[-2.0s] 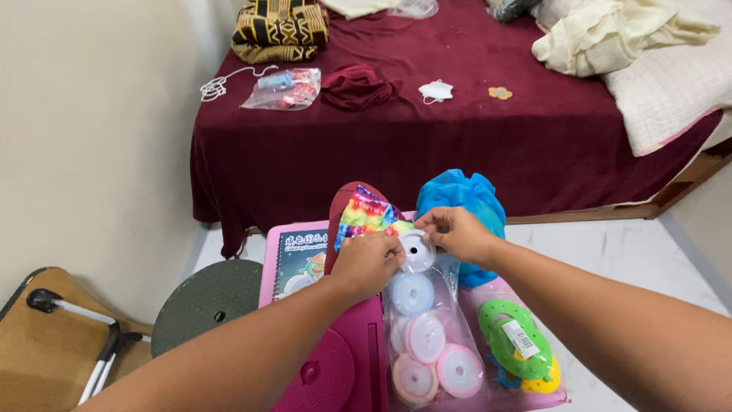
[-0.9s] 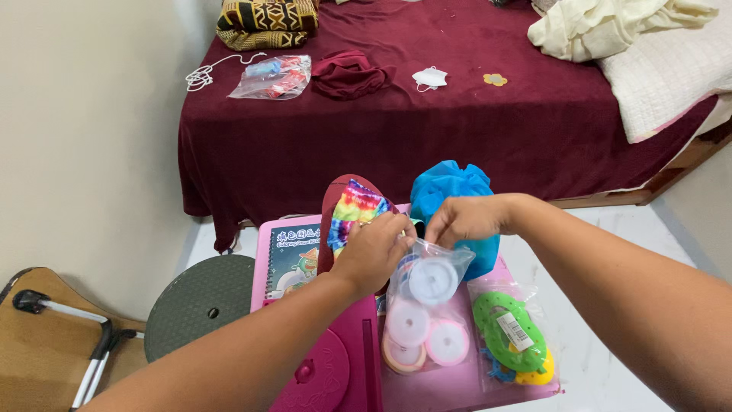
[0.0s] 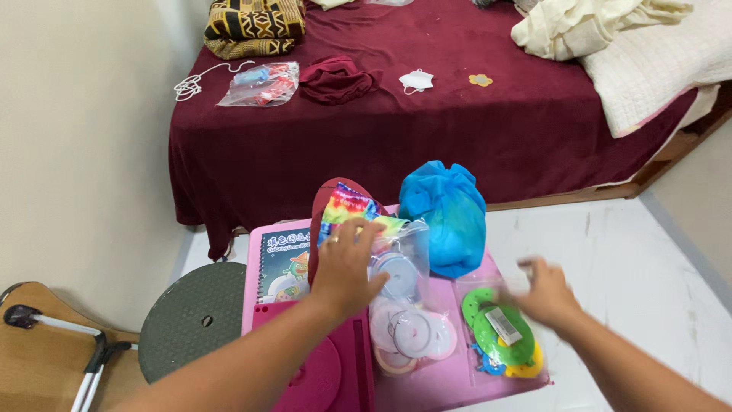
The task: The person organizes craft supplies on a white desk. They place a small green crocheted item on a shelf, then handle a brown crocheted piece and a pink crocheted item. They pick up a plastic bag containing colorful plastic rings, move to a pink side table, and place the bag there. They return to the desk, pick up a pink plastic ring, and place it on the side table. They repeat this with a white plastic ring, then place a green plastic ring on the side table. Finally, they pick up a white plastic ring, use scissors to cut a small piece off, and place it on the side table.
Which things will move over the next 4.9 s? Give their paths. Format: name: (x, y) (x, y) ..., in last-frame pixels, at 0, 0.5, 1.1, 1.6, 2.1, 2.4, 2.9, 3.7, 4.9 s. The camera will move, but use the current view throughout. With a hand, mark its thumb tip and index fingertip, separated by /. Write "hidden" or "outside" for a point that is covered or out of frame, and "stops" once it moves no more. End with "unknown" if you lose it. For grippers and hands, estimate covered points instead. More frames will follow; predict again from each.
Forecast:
clear bag of pastel spools: (409, 303) (428, 310) (428, 310) (428, 310) (428, 310) hidden hidden hidden hidden
left hand: (386, 278)/(381, 228) (401, 356)/(393, 285) (422, 366)/(337, 325) outside unknown
right hand: (495, 301)/(525, 265) (492, 344)/(503, 292) (465, 348)/(454, 270) outside/(324, 406) unknown

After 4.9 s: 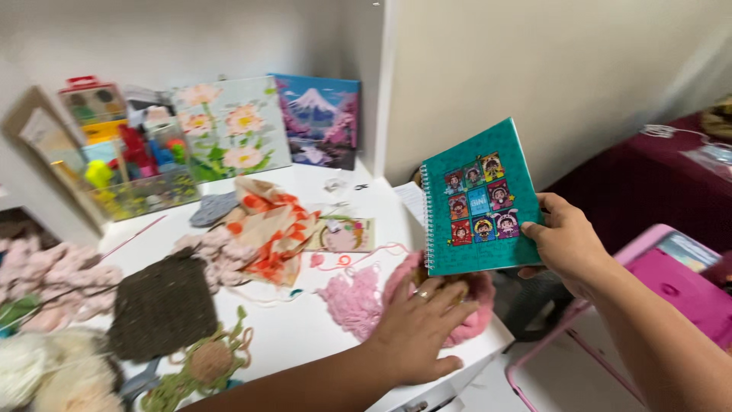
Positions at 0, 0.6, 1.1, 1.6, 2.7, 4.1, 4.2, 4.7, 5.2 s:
teal spiral notebook: (480, 200) (463, 227) (436, 272) stops
round pink crocheted item with brown center: (440, 298) (296, 265) (269, 270) (265, 270) (259, 265) stops
light pink crocheted piece: (352, 301) (232, 302) (211, 314) (209, 308) stops
orange and cream patterned cloth: (270, 229) (264, 211) (259, 207) stops
clear plastic wrappers with white labels: (336, 185) (336, 185) (336, 185) (336, 185) (343, 192) (319, 223) (316, 224) (302, 266) (306, 272)
left hand: (457, 364)/(471, 307) (301, 298)/(307, 263) (303, 306)/(285, 261) (344, 282)/(326, 243) (347, 202)/(327, 185) (303, 199)/(315, 212) (311, 211)/(311, 214) (307, 263)/(296, 251) (309, 272)/(297, 260)
right hand: (522, 222)/(518, 205) (503, 236)/(497, 221) (470, 280)/(479, 264) (376, 205)/(374, 186) (370, 194)/(362, 187) (361, 226)/(334, 201) (359, 233)/(331, 212) (355, 218)/(339, 206) (350, 225)/(344, 218)

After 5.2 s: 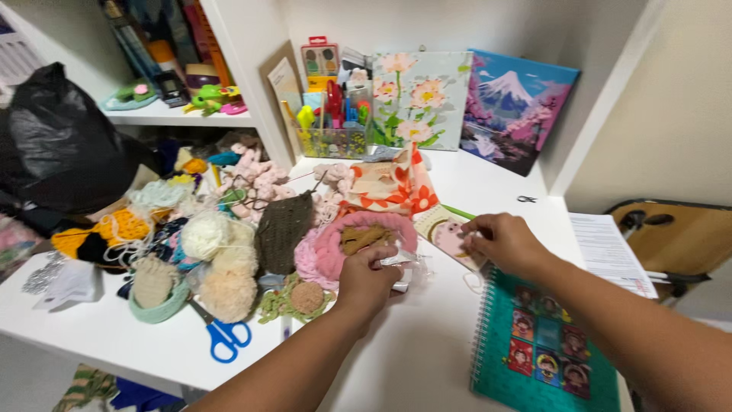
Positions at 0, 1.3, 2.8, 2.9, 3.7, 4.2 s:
clear plastic wrappers with white labels: (405, 268) (407, 270) (378, 275) (373, 276) (327, 268) (231, 266)
small white label scrap: (467, 235) (490, 245) (336, 266) (326, 268) hidden hidden
left hand: (401, 270)/(398, 253) (404, 271)/(399, 253) (354, 277)/(365, 266) (345, 279)/(358, 267) (291, 260)/(299, 258) (186, 272)/(203, 259)
right hand: (470, 242)/(468, 232) (487, 254)/(485, 243) (360, 278)/(365, 270) (351, 277)/(358, 270) (309, 274)/(308, 258) (200, 268)/(197, 261)

